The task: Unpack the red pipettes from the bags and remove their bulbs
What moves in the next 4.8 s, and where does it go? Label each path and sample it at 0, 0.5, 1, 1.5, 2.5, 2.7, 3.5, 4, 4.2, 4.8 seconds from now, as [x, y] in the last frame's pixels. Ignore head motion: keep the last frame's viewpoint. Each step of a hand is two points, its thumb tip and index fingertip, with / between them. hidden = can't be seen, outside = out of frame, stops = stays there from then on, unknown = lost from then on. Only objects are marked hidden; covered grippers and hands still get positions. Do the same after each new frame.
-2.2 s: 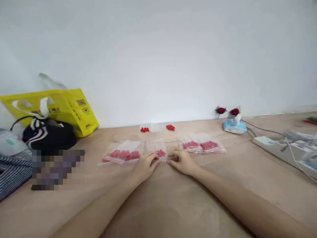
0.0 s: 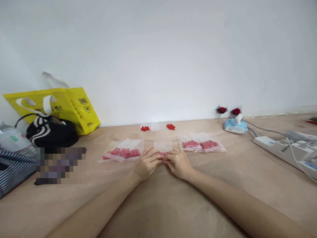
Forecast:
clear zip bag: [163, 150] [162, 152] [164, 156] [164, 162] [156, 164] [158, 162] [159, 161] [159, 160] stops
bunch of red-bulb pipettes: [163, 154] [165, 156] [168, 158] [168, 164] [166, 161] [170, 158] [179, 161] [187, 139] [178, 146] [174, 150]
left hand: [161, 162]/[164, 164] [162, 165]/[163, 168] [162, 167]/[164, 156] [160, 172]/[167, 162] [155, 167]/[158, 160] [155, 166]/[157, 159] [155, 166]/[157, 159] [155, 165]/[157, 158] [155, 166]/[157, 157] [155, 165]/[156, 155]
right hand: [164, 161]/[164, 163] [168, 152]/[168, 155] [180, 156]/[176, 159] [177, 169]/[171, 163] [165, 169]/[165, 162] [174, 163]/[171, 158] [178, 162]/[178, 158] [187, 140]/[186, 137] [180, 147]/[175, 145] [174, 155]/[173, 146]

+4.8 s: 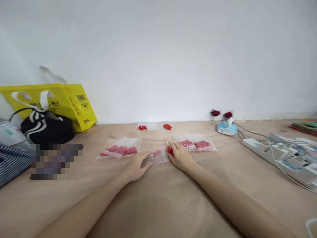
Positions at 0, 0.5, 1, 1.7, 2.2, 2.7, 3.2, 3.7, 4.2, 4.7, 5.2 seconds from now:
clear zip bag: [156, 157] [155, 156] [155, 156] [156, 157] [154, 163] [157, 161] [153, 162] [153, 160] [113, 143] hidden hidden
single red-bulb pipette: [156, 153] [156, 153] [156, 153] [156, 153] [159, 160] [179, 136] [177, 148] [177, 149] hidden hidden hidden
clear zip bag: [133, 147] [133, 147] [133, 147] [133, 147] [133, 147] [133, 147] [133, 147] [133, 147] [133, 147] [132, 146] [154, 150]
left hand: [152, 162]/[153, 153] [152, 163]/[153, 154] [152, 162]/[152, 153] [151, 160]/[152, 155] [151, 164]/[154, 157] [152, 163]/[158, 159] [166, 174]/[168, 159] [157, 162]/[162, 158] [120, 142]/[122, 139] [131, 155]/[133, 156] [159, 158]/[157, 161]
right hand: [169, 154]/[169, 145] [172, 152]/[168, 150] [170, 154]/[167, 149] [168, 155]/[166, 155] [162, 162]/[163, 160] [182, 135]/[182, 135] [174, 150]/[174, 150] [177, 155]/[176, 149] [176, 156]/[174, 151] [176, 157]/[173, 155] [176, 158]/[174, 158]

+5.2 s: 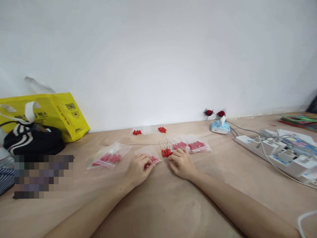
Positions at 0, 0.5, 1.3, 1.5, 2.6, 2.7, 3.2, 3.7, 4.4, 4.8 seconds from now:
clear zip bag: [148, 157] [148, 157] [149, 159] [150, 159] [148, 171] [147, 171] [145, 171] [145, 171] [143, 166] [142, 168]
pair of red-bulb pipettes: [151, 159] [151, 160] [152, 162] [152, 161] [152, 168] [152, 168] [153, 166] [155, 166] [174, 140] [156, 150]
bunch of red-bulb pipettes: [148, 163] [148, 162] [150, 163] [150, 163] [153, 174] [152, 173] [150, 171] [153, 171] [150, 164] [150, 165]
left hand: [154, 164]/[152, 167] [148, 167]/[149, 170] [151, 165]/[152, 170] [151, 164]/[151, 169] [147, 175]/[149, 166] [146, 175]/[148, 166] [145, 173]/[150, 168] [145, 172]/[151, 166] [139, 172]/[143, 162] [149, 154]/[150, 152]
right hand: [171, 162]/[169, 162] [164, 168]/[160, 166] [156, 168]/[156, 171] [156, 168]/[156, 172] [159, 168]/[158, 170] [157, 172]/[156, 171] [152, 174]/[152, 169] [158, 170]/[155, 167] [174, 140]/[175, 138] [159, 153]/[156, 154]

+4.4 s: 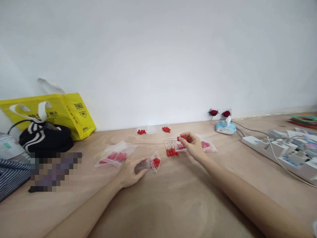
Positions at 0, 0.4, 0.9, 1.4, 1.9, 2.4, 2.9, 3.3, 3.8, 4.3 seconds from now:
clear zip bag: [148, 165] [147, 167] [147, 167] [147, 167] [147, 167] [145, 168] [146, 171] [149, 171] [150, 170] [146, 174]
pair of red-bulb pipettes: [179, 139] [161, 149] [163, 153] stops
bunch of red-bulb pipettes: [155, 163] [155, 164] [155, 164] [155, 164] [155, 164] [156, 165] [158, 169] [163, 169] [168, 167] [187, 141]
stack of bagged red pipettes: [183, 146] [183, 146] [186, 145] [189, 145] [191, 143] stops
left hand: [145, 170]/[149, 160] [154, 152]/[155, 151] [166, 152]/[163, 146] [165, 150]/[162, 146] [152, 150]/[154, 149] [146, 172]/[151, 163] [147, 173]/[151, 164] [146, 173]/[152, 165] [145, 173]/[149, 165] [160, 158]/[157, 161]
right hand: [179, 139]/[180, 137] [164, 152]/[161, 153] [182, 149]/[180, 145] [194, 146]/[191, 148] [192, 155]/[188, 153] [157, 171]/[154, 168] [158, 175]/[156, 169] [164, 174]/[164, 167] [165, 166]/[168, 164] [185, 141]/[186, 142]

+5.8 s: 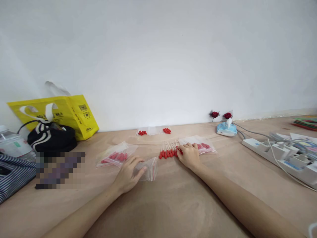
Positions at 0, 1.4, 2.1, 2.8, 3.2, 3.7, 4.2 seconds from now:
clear zip bag: [146, 170] [142, 176] [131, 189] [104, 160] [104, 162] [98, 167] [98, 167]
clear zip bag: [120, 155] [120, 155] [120, 155] [122, 154] [140, 164] [150, 166] [145, 161]
bunch of red-bulb pipettes: hidden hidden hidden [122, 156] [143, 163] [154, 167] [150, 162]
left hand: [144, 167]/[145, 163] [141, 176]/[142, 164] [139, 177]/[135, 175] [105, 150]/[102, 150] [99, 151]/[99, 151] [155, 180]/[154, 177] [150, 174]/[153, 172]
right hand: [179, 151]/[179, 152] [178, 166]/[175, 165] [156, 174]/[155, 173] [107, 188]/[116, 168] [150, 189]/[146, 174] [167, 179]/[159, 173] [163, 175]/[156, 166]

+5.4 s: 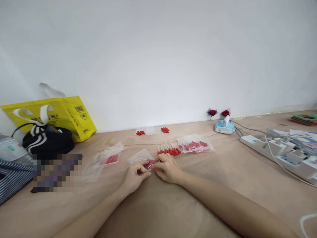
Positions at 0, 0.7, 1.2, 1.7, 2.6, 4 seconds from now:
clear zip bag: [143, 162] [143, 162] [144, 165] [150, 170] [150, 175] [152, 174]
bunch of red-bulb pipettes: [149, 163] [149, 164] [149, 171] [155, 171] [158, 172] [186, 138]
left hand: [149, 173]/[146, 177] [149, 170]/[150, 175] [143, 166]/[143, 171] [144, 172]/[146, 164] [147, 182]/[151, 170] [146, 181]/[151, 171]
right hand: [156, 170]/[151, 170] [152, 171]/[152, 171] [153, 177]/[153, 179] [162, 172]/[162, 175] [162, 185]/[161, 172] [182, 140]/[183, 140]

